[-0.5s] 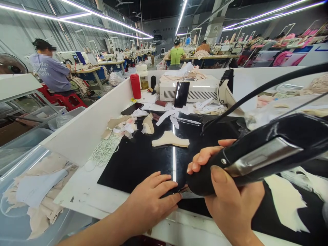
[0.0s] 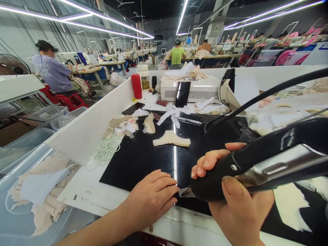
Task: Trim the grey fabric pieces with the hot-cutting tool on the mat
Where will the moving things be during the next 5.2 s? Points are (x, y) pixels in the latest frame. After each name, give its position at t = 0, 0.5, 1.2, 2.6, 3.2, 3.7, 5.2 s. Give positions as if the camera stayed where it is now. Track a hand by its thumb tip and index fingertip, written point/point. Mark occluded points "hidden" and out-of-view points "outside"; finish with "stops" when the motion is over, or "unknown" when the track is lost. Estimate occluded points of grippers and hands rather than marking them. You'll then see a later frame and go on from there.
black hot-cutting tool: (266, 163) (274, 153) (291, 147) (271, 166) (308, 159) (312, 145) (279, 144)
grey fabric piece: (188, 193) (196, 194) (207, 193) (195, 193) (201, 185) (186, 174) (186, 178)
left hand: (179, 198)/(181, 191) (180, 198)/(182, 193) (193, 205)/(204, 181) (193, 213)/(207, 178) (185, 190)/(185, 186) (183, 174)/(188, 163) (189, 203)/(196, 173)
right hand: (218, 170)/(227, 150) (223, 162)/(231, 143) (243, 147)/(265, 129) (233, 169)/(245, 146) (259, 151)/(289, 133) (249, 144)/(272, 130) (226, 147)/(244, 134)

